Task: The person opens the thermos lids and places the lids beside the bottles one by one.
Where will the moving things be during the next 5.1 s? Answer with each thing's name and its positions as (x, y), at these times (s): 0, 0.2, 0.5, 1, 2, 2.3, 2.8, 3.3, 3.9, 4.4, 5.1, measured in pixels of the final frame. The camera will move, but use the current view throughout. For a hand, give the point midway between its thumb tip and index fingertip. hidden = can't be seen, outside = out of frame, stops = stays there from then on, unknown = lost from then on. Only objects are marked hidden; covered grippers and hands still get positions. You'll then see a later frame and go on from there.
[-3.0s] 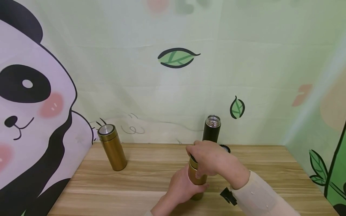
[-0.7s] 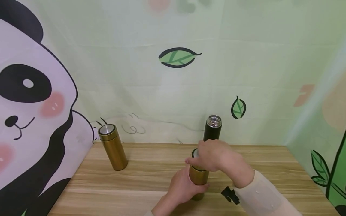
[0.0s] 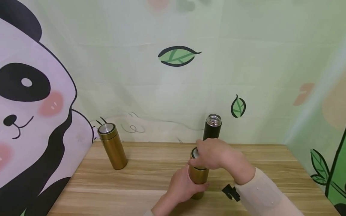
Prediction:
right hand: (191, 154) (191, 155) (192, 156) (191, 158) (189, 157) (189, 157) (189, 157) (190, 158) (191, 158) (193, 160) (194, 161)

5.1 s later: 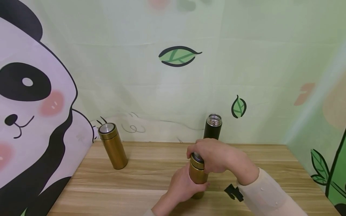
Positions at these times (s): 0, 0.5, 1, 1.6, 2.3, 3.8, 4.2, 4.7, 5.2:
right hand: (195, 161) (196, 161) (197, 160) (192, 161) (188, 154) (191, 155) (191, 153) (190, 154) (189, 151)

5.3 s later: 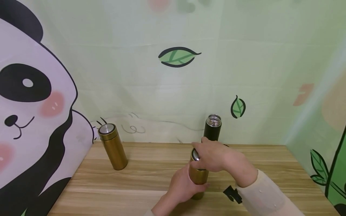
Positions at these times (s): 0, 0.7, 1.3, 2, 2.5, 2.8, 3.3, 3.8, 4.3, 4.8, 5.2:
right hand: (189, 152) (189, 155) (189, 156) (192, 158) (193, 159) (193, 159) (182, 156) (187, 151) (190, 152) (190, 152) (191, 155)

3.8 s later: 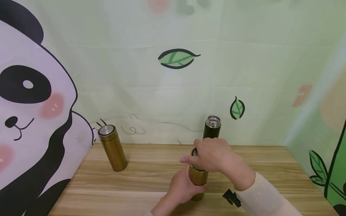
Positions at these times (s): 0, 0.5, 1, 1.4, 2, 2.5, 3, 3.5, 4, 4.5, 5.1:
right hand: (187, 152) (189, 153) (190, 153) (190, 156) (190, 157) (190, 156) (190, 157) (189, 158) (190, 159) (190, 160) (187, 154)

